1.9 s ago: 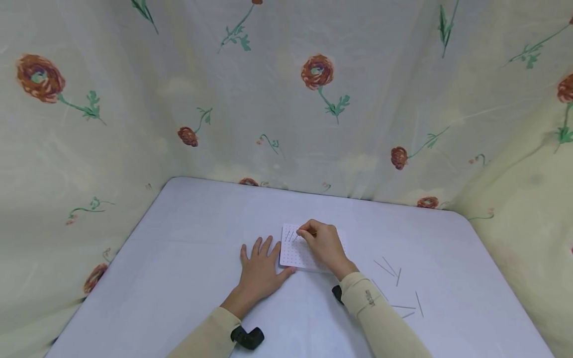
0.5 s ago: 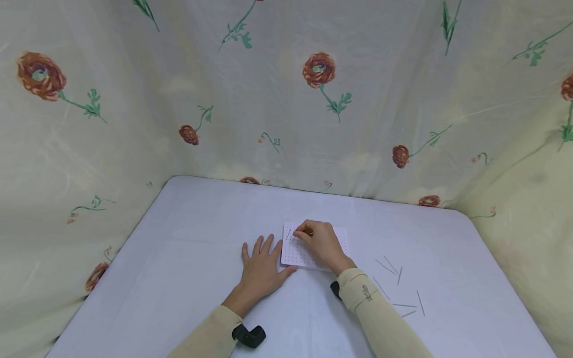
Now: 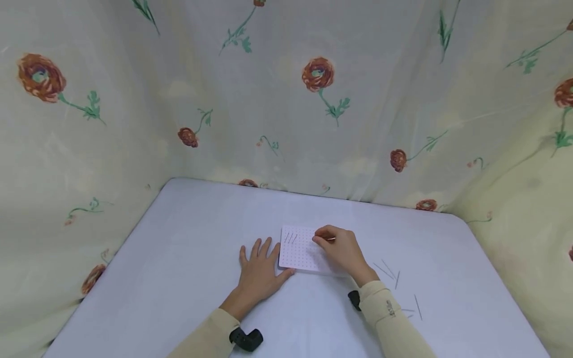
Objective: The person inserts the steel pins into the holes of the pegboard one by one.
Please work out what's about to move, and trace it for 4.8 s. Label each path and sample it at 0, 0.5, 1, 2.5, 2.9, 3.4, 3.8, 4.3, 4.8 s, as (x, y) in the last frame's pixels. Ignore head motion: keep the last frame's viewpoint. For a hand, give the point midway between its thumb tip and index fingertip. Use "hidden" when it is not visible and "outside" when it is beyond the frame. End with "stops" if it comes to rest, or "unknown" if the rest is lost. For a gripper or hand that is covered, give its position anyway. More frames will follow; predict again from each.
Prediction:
right hand: (318, 234) (357, 234) (410, 251) (423, 303) (421, 306) (422, 305) (424, 304) stops

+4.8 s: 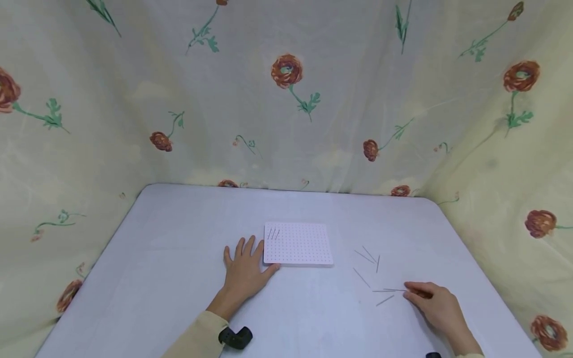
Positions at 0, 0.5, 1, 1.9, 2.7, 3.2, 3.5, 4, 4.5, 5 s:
thin steel pin: (395, 289) (394, 290) (394, 288) (415, 266) (395, 258) (371, 247) (354, 242) (324, 237) (304, 231) (292, 227)
right hand: (403, 282) (402, 286) (404, 287) (419, 260) (399, 245) (376, 234) (359, 231) (329, 226) (310, 220) (299, 217)

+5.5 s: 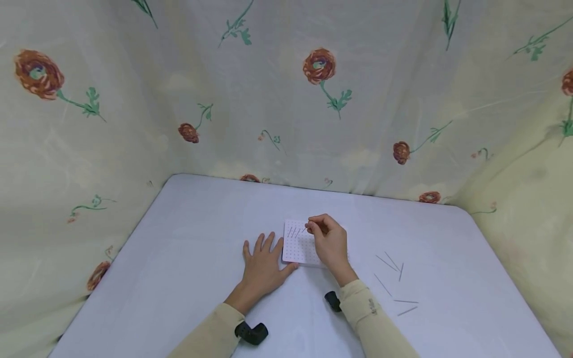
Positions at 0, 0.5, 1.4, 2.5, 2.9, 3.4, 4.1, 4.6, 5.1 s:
right hand: (314, 220) (311, 221) (307, 225) (306, 227) (306, 227) (316, 224) (352, 232) (395, 256) (417, 282)

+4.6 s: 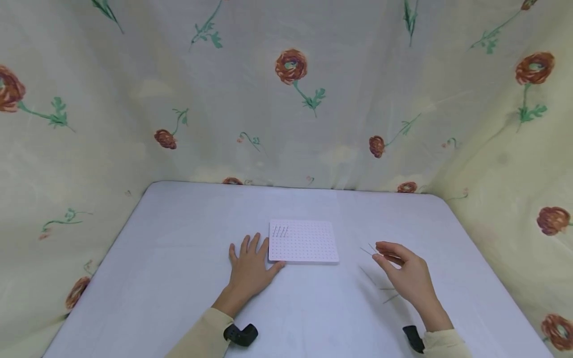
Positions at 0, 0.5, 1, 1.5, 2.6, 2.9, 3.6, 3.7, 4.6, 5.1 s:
right hand: (375, 246) (397, 269) (400, 282) (398, 287) stops

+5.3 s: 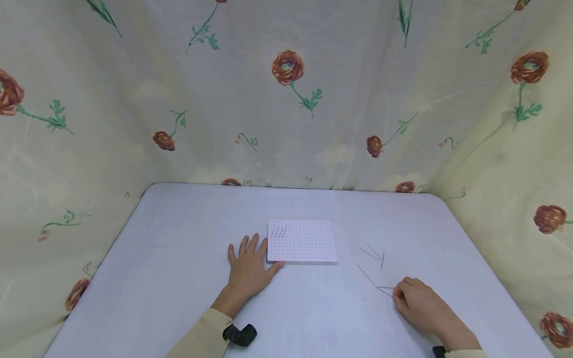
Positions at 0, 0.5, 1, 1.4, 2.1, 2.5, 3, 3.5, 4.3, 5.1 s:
thin steel pin: (385, 292) (391, 284) (403, 269) (397, 265) (369, 252) (344, 244) (319, 238) (296, 232) (289, 231) (288, 232)
right hand: (395, 289) (397, 285) (409, 271) (405, 261) (375, 243) (350, 232) (324, 227) (302, 223) (296, 222) (293, 226)

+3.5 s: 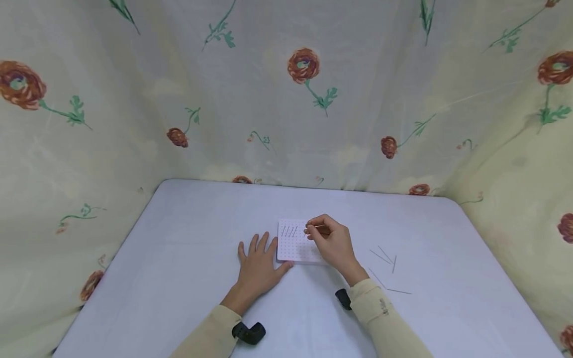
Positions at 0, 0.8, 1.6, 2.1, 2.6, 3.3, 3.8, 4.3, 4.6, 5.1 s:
right hand: (313, 223) (307, 222) (304, 226) (303, 226) (302, 227) (321, 230) (347, 240) (381, 255) (395, 265) (402, 277)

